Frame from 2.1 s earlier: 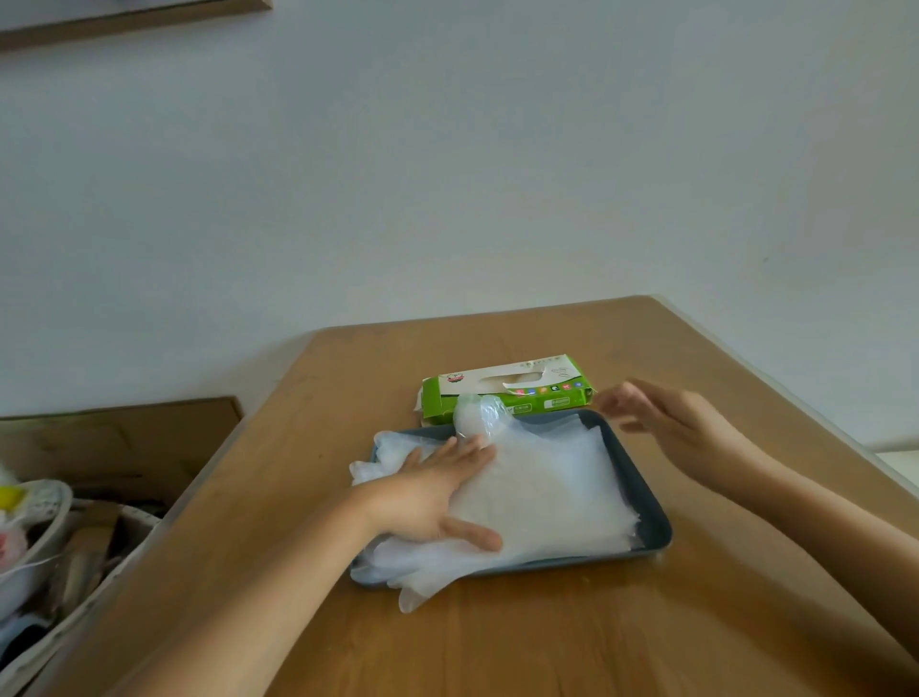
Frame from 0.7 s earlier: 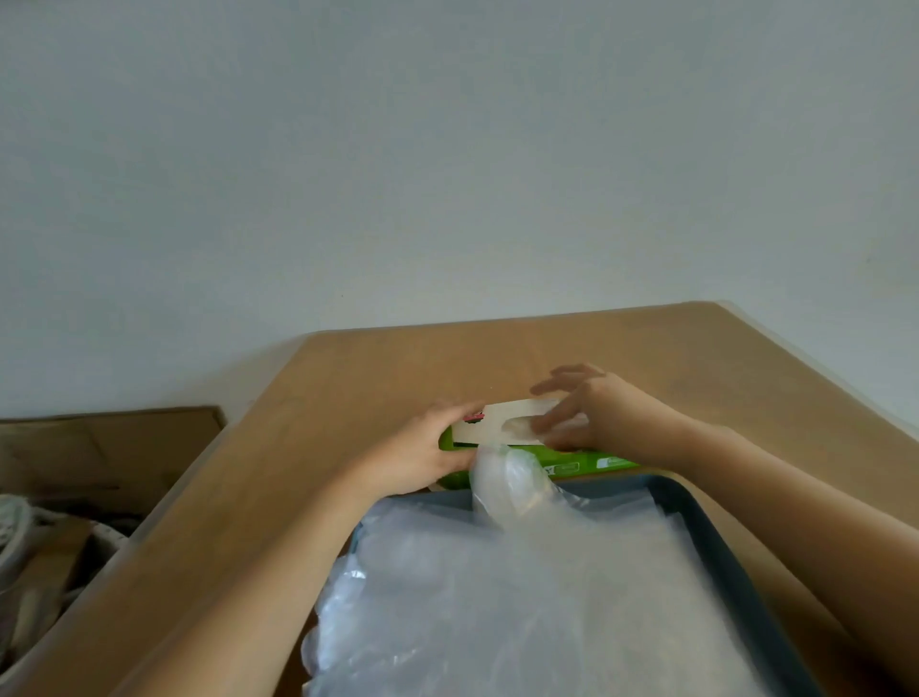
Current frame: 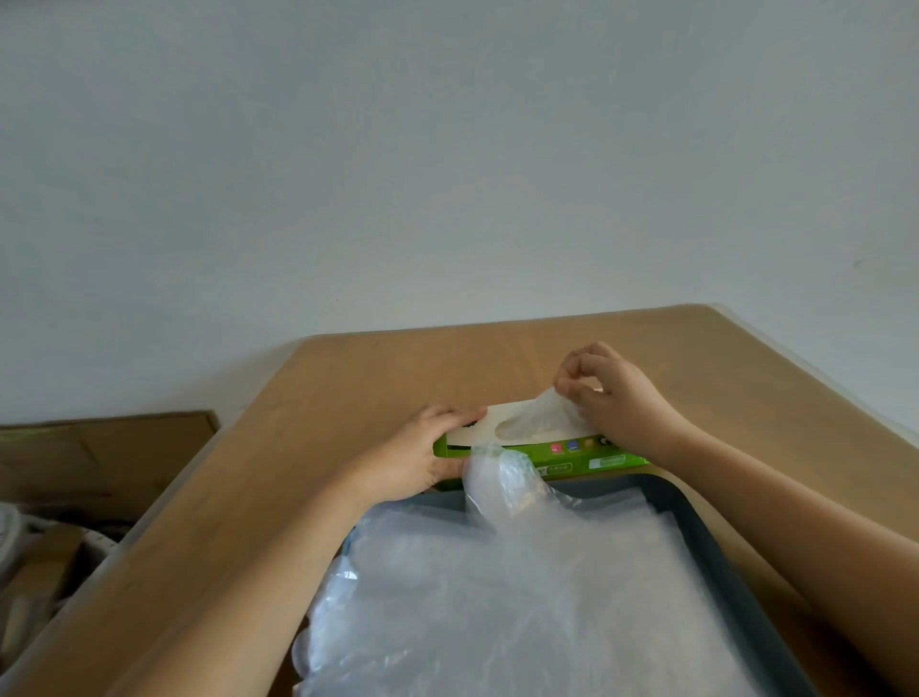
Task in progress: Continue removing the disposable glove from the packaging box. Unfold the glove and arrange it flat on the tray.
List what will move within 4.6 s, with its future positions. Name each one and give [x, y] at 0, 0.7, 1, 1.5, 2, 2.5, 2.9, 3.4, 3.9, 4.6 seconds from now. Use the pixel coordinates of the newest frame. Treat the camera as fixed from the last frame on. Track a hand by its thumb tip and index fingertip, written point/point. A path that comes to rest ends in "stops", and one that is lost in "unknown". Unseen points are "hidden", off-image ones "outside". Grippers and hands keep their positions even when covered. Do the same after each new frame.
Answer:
clear disposable plastic glove: [543, 418] [547, 407] [574, 324] [545, 340] [552, 356] [561, 374] [557, 354] [571, 348] [699, 298] [714, 449]
left hand: [482, 461]/[485, 409] [478, 459]/[484, 408] [477, 459]/[485, 408] [516, 357]/[503, 343] [523, 336]/[522, 333] [521, 351]/[522, 338] [474, 339]/[487, 284] [557, 424]/[526, 452] [530, 420]/[522, 442] [733, 437]/[709, 425]
right hand: [559, 378]/[557, 390] [558, 368]/[549, 363] [630, 284]/[584, 289] [560, 340]/[564, 345] [568, 324]/[540, 347] [550, 335]/[536, 332] [580, 313]/[565, 325] [606, 333]/[602, 362] [707, 211]/[708, 226] [708, 289]/[590, 316]

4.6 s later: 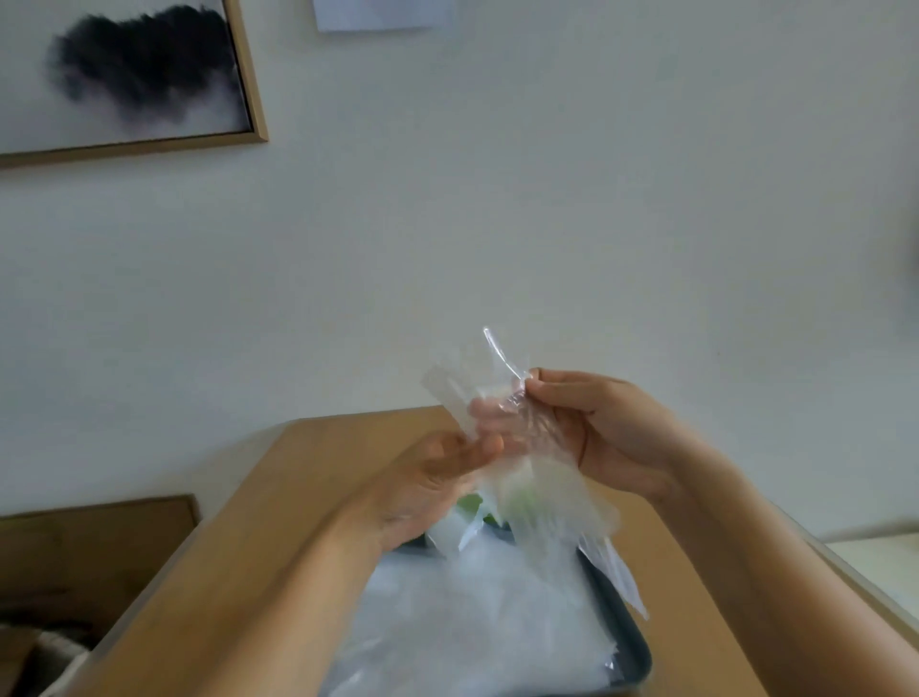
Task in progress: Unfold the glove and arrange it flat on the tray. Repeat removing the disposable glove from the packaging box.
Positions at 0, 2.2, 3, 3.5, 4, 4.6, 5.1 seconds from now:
clear disposable plastic glove: [534, 467] [491, 599] [451, 599] [468, 616] [473, 633] [482, 620] [462, 623]
left hand: [519, 453]/[536, 457] [413, 535]/[427, 507] [400, 591]/[392, 578] [405, 535]/[416, 511] [490, 642]/[501, 574] [460, 666]/[478, 519] [443, 469]/[440, 456]
right hand: [526, 390]/[485, 402] [432, 452]/[396, 474] [524, 550]/[527, 572] [541, 580]/[564, 603] [530, 602]/[501, 596] [528, 688]/[486, 571] [507, 510]/[470, 457]

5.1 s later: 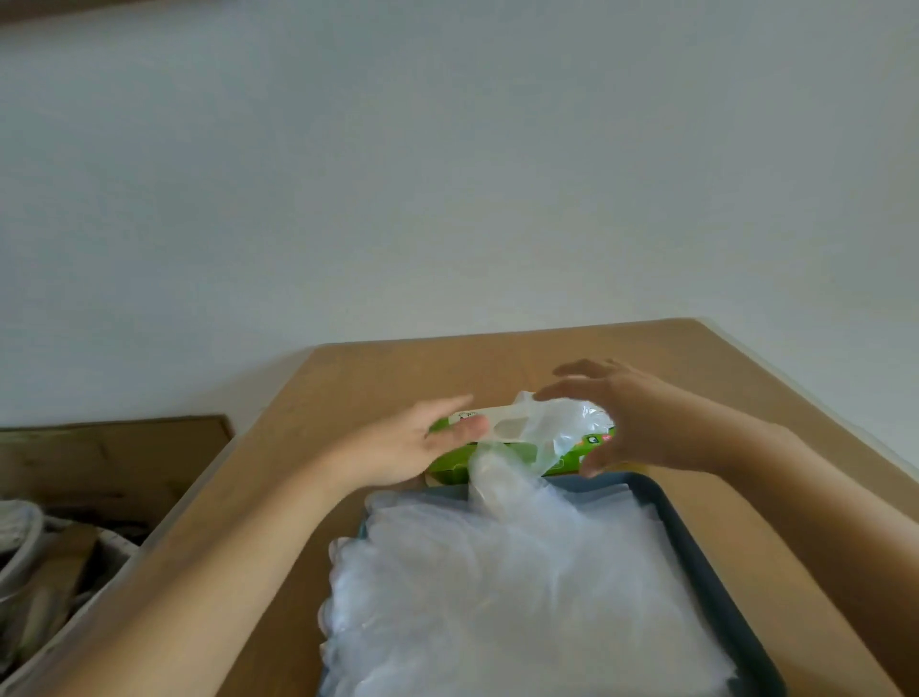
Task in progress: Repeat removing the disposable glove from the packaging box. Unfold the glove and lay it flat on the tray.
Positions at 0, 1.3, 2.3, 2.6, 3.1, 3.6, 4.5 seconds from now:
clear disposable plastic glove: [553, 427] [577, 401] [557, 564] [589, 586] [426, 492] [447, 543] [538, 571]
left hand: [497, 416]/[487, 394] [532, 341]/[536, 333] [574, 412]/[520, 399] [498, 478]/[501, 468] [378, 422]/[363, 471] [422, 485]/[418, 487] [557, 598]/[554, 520]
right hand: [571, 465]/[526, 398] [695, 365]/[655, 378] [539, 571]/[495, 368] [499, 457]/[509, 476] [474, 576]/[497, 518] [534, 515]/[545, 575] [614, 542]/[657, 554]

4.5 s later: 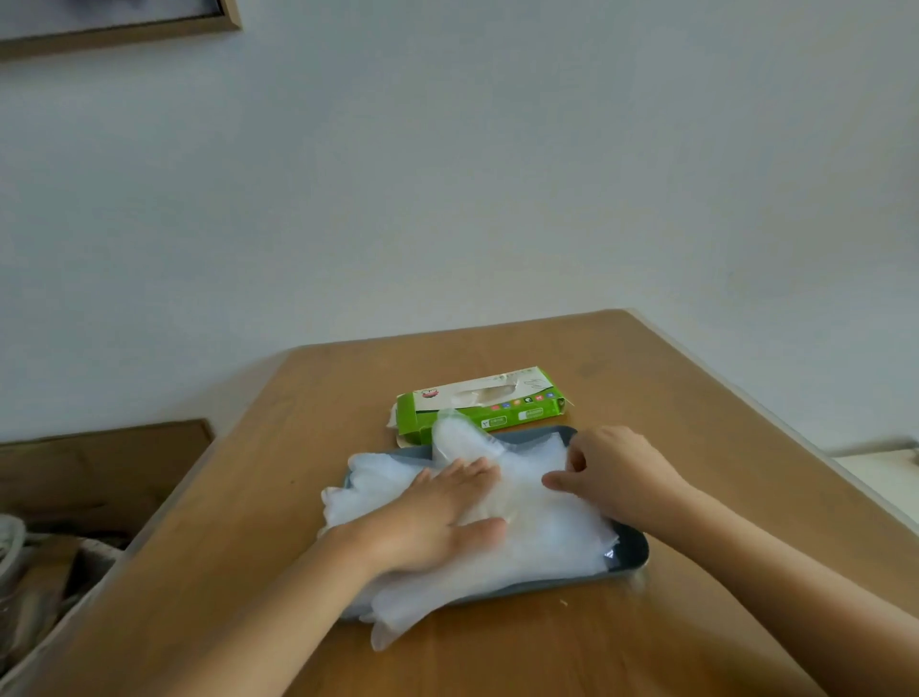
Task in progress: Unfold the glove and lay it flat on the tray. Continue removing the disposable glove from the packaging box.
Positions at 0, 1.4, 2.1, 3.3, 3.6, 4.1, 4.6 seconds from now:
clear disposable plastic glove: [495, 517] [483, 532] [483, 532] hidden hidden hidden hidden
clear disposable plastic glove: hidden hidden [490, 402] [476, 403] [477, 399] [450, 459] [453, 503]
left hand: [500, 513]/[500, 464] [418, 405]/[421, 387] [445, 428]/[444, 387] [476, 339]/[474, 346] [487, 364]/[494, 358] [433, 373]/[433, 382] [426, 428]/[431, 435]
right hand: [540, 469]/[570, 474] [508, 382]/[491, 381] [480, 381]/[483, 385] [528, 363]/[504, 394] [492, 334]/[494, 295] [459, 392]/[466, 401] [512, 445]/[505, 470]

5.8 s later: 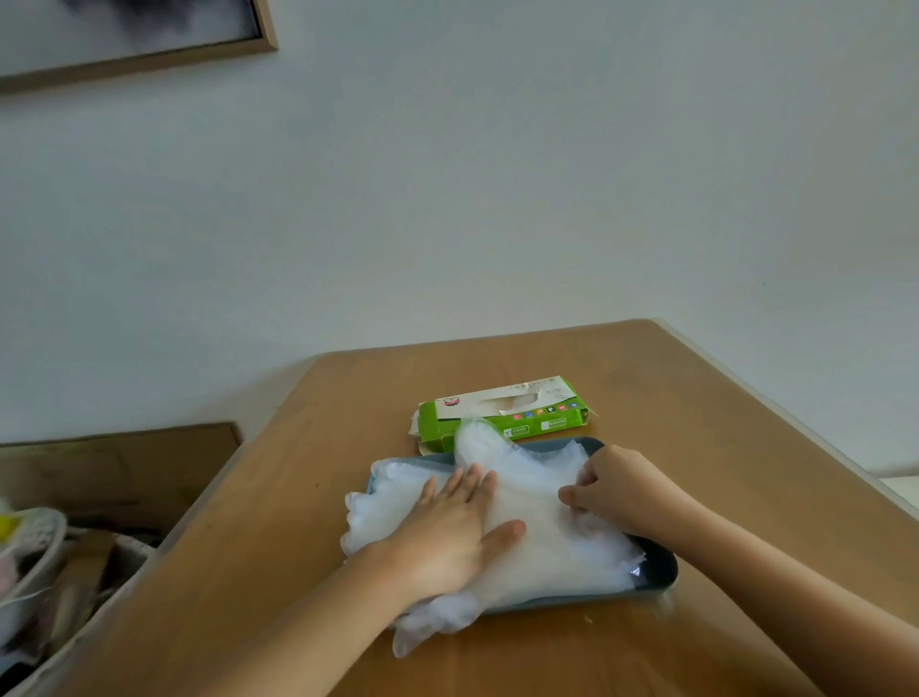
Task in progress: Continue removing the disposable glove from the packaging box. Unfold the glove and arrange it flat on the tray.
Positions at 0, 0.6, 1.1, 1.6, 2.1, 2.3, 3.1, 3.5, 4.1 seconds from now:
clear disposable plastic glove: hidden hidden hidden hidden hidden hidden [516, 325] [512, 373] [480, 385]
left hand: [521, 522]/[492, 463] [556, 533]/[533, 470] [529, 550]/[503, 478] [432, 546]/[418, 480] [458, 426]/[452, 388] [464, 441]/[464, 397] [464, 394]/[469, 382] [485, 375]/[505, 363] [465, 334]/[471, 353]
right hand: [561, 492]/[582, 521] [580, 477]/[582, 503] [507, 513]/[482, 466] [539, 487]/[524, 452] [495, 415]/[487, 414] [499, 407]/[495, 413] [535, 279]/[527, 293] [514, 327]/[489, 346] [453, 429]/[457, 329]

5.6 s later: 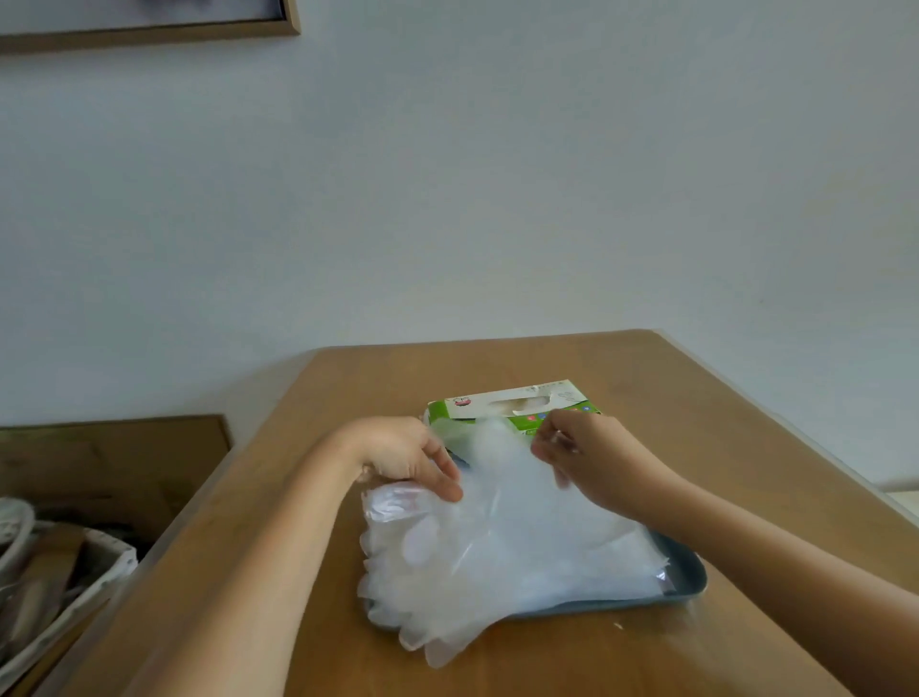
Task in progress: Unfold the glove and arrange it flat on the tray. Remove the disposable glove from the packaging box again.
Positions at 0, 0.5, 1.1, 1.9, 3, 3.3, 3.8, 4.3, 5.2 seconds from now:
clear disposable plastic glove: [495, 517] [518, 534] [517, 529] [521, 530] [510, 514] [510, 514] [510, 514] hidden hidden
clear disposable plastic glove: hidden hidden hidden hidden hidden [519, 411] [530, 339] [555, 404] [544, 447]
left hand: [460, 498]/[457, 484] [541, 423]/[552, 413] [501, 517]/[462, 479] [546, 527]/[529, 467] [485, 424]/[478, 394] [484, 423]/[486, 402] [486, 376]/[485, 353] [509, 355]/[500, 382] [531, 381]/[520, 371]
right hand: [539, 442]/[547, 459] [557, 465]/[566, 479] [565, 469]/[566, 472] [579, 466]/[579, 455] [512, 415]/[509, 412] [521, 393]/[523, 399] [556, 275]/[548, 289] [579, 350]/[584, 389] [520, 339]/[512, 370]

